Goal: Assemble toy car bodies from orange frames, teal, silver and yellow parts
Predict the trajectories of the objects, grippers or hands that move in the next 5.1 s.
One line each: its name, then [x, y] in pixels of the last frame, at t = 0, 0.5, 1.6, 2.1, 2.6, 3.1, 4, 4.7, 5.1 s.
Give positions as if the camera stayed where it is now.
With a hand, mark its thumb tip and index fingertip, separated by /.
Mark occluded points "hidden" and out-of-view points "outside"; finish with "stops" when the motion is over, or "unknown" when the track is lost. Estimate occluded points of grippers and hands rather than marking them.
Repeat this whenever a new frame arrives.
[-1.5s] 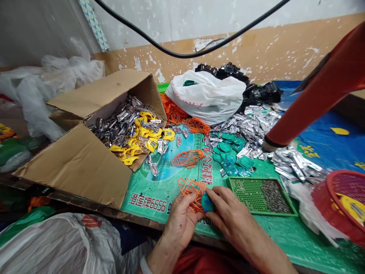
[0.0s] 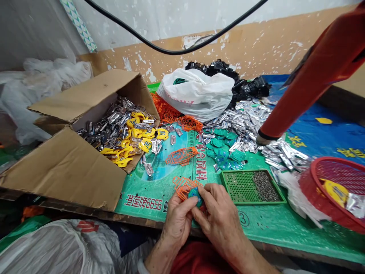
orange plastic car frame: [187, 188] [199, 204] [216, 208] stops
teal plastic car panel: [195, 196] [199, 200] [215, 202] stops
orange-red electric screwdriver: [308, 79] [308, 79] [307, 136] [301, 145] [303, 145] [302, 145] [324, 139] [317, 170] [314, 173]
left hand: [199, 197]/[196, 187] [204, 201]/[200, 193] [223, 204]/[218, 188] [223, 203]/[218, 192] [223, 204]/[217, 193] [223, 203]/[217, 193] [223, 202]/[220, 189] [223, 204]/[222, 194] [224, 203]/[222, 194]
right hand: [195, 201]/[195, 194] [251, 184]/[264, 163] [251, 151]/[258, 154] [250, 155]/[259, 153] [249, 156]/[260, 154] [250, 157]/[258, 157] [258, 154]/[267, 155] [247, 179]/[268, 143] [242, 184]/[263, 145]

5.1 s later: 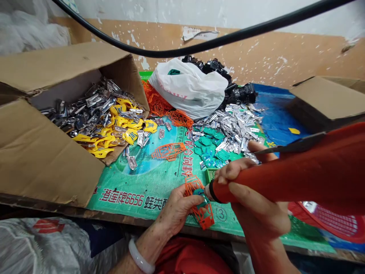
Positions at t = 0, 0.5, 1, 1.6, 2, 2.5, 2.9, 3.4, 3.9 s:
orange-red electric screwdriver: [297, 174] [298, 178] [324, 160] [310, 151] [297, 151] [292, 152] [314, 149] [321, 176] [310, 175]
left hand: [206, 199]/[206, 191] [207, 199]/[207, 194] [208, 204]/[205, 192] [208, 202]/[207, 189] [208, 202]/[206, 185] [206, 201]/[202, 187] [203, 199]/[200, 184] stops
right hand: [229, 181]/[252, 144] [221, 190]/[238, 158] [262, 170]/[292, 133] [244, 161]/[251, 161] [239, 162]/[246, 162] [236, 162]/[246, 163] [249, 158]/[261, 155] [257, 183]/[284, 144] [249, 183]/[272, 147]

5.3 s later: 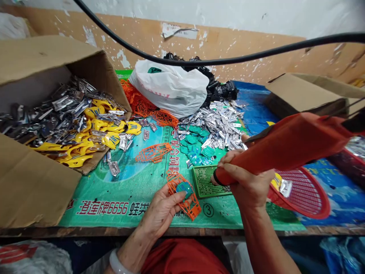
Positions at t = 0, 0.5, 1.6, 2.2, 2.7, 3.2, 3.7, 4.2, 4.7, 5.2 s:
orange plastic car frame: [185, 196] [185, 197] [186, 198] [185, 197] [185, 200] [185, 199] [184, 201] [174, 208] [161, 205] [156, 199]
teal plastic car panel: [184, 190] [185, 191] [186, 191] [185, 190] [185, 191] [184, 190] [185, 193] [179, 201] [167, 198] [163, 195]
orange-red electric screwdriver: [277, 148] [272, 151] hidden hidden hidden hidden [301, 118] [255, 74] stops
left hand: [187, 191]/[185, 181] [184, 188]/[185, 181] [185, 189]/[187, 183] [187, 189]/[188, 185] [186, 190]/[188, 186] [183, 189]/[187, 183] [181, 189]/[186, 181] [177, 195]/[180, 185] [163, 188]/[166, 181] [157, 193]/[161, 180]
right hand: [223, 163]/[230, 160] [221, 167]/[231, 164] [233, 184]/[251, 149] [214, 185]/[233, 148] [210, 197]/[224, 157] [211, 203]/[223, 155] [238, 141]/[246, 142] [204, 152]/[199, 143] [170, 138]/[173, 134] [170, 137]/[172, 133]

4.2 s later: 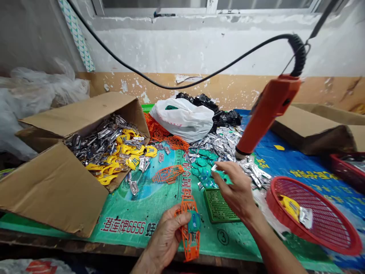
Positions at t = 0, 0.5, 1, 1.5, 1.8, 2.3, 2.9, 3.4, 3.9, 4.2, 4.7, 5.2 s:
orange plastic car frame: [190, 229] [178, 224] [173, 218] [174, 219] [173, 219] [175, 219] [177, 216] [177, 217] [170, 216] [175, 215] [187, 202] [193, 209]
teal plastic car panel: [194, 221] [183, 218] [179, 215] [181, 218] [180, 214] [182, 217] [184, 213] [185, 213] hidden hidden hidden hidden
small silver car panel: hidden hidden hidden hidden hidden hidden hidden [190, 166] [184, 169] [185, 211] [194, 222] hidden
left hand: [192, 214]/[194, 206] [180, 207]/[181, 202] [175, 212]/[177, 200] [175, 213]/[175, 202] [177, 213]/[177, 199] [176, 212]/[177, 200] [180, 209]/[180, 199] [179, 209]/[178, 199] [175, 212]/[175, 199] [180, 213]/[183, 200] [192, 229]/[200, 213] [188, 233]/[205, 225]
right hand: [214, 174]/[210, 166] [183, 161]/[185, 157] [182, 159]/[184, 156] [185, 161]/[187, 159] [187, 161]/[188, 158] [184, 159]/[186, 158] [192, 159]/[193, 158] [191, 163]/[193, 161] [184, 169]/[183, 168] [188, 206]/[190, 203] [199, 223]/[197, 218] [207, 233]/[201, 227]

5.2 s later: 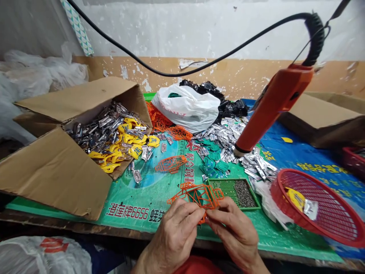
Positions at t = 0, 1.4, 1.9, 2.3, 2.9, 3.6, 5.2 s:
orange plastic car frame: [197, 198] [206, 206] [201, 206] [201, 207] [202, 210] [206, 207] [191, 210]
orange-red electric screwdriver: [271, 110] [271, 110] [271, 110] [271, 110] [271, 110] [271, 110] [286, 145]
small silver car panel: hidden [203, 220] [200, 222] [201, 224] [200, 226] [208, 226] [194, 199]
left hand: [191, 220]/[209, 214] [193, 216]/[202, 222] [192, 218]/[201, 226] [194, 220]/[201, 228] [194, 225]/[206, 217] [192, 219]/[205, 223] [197, 202]/[198, 205]
right hand: [210, 221]/[205, 215] [221, 224]/[214, 222] [217, 224]/[211, 222] [215, 225]/[211, 223] [212, 228]/[210, 231] [216, 228]/[215, 227] [239, 171]/[244, 171]

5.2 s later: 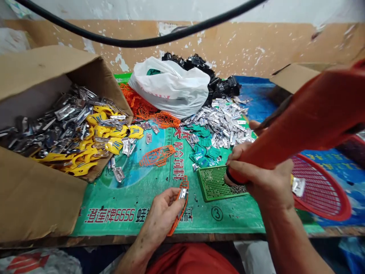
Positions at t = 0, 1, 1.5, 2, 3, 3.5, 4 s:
orange plastic car frame: [180, 205] [187, 215] [188, 215] [189, 218] [189, 216] [190, 217] [188, 214]
orange-red electric screwdriver: [297, 129] [297, 154] [294, 155] [285, 172] [263, 173] [270, 172] [305, 162]
small silver car panel: [183, 194] [192, 202] stops
left hand: [186, 197]/[188, 198] [196, 205]/[196, 209] [198, 205]/[198, 204] [199, 205]/[198, 207] [199, 208]/[198, 206] [203, 207]/[203, 206] [200, 207]/[199, 206]
right hand: [230, 162]/[236, 162] [227, 172]/[234, 173] [225, 172]/[234, 173] [243, 174]/[258, 162] [206, 186]/[215, 178] [202, 189]/[211, 187] [235, 174]/[244, 163]

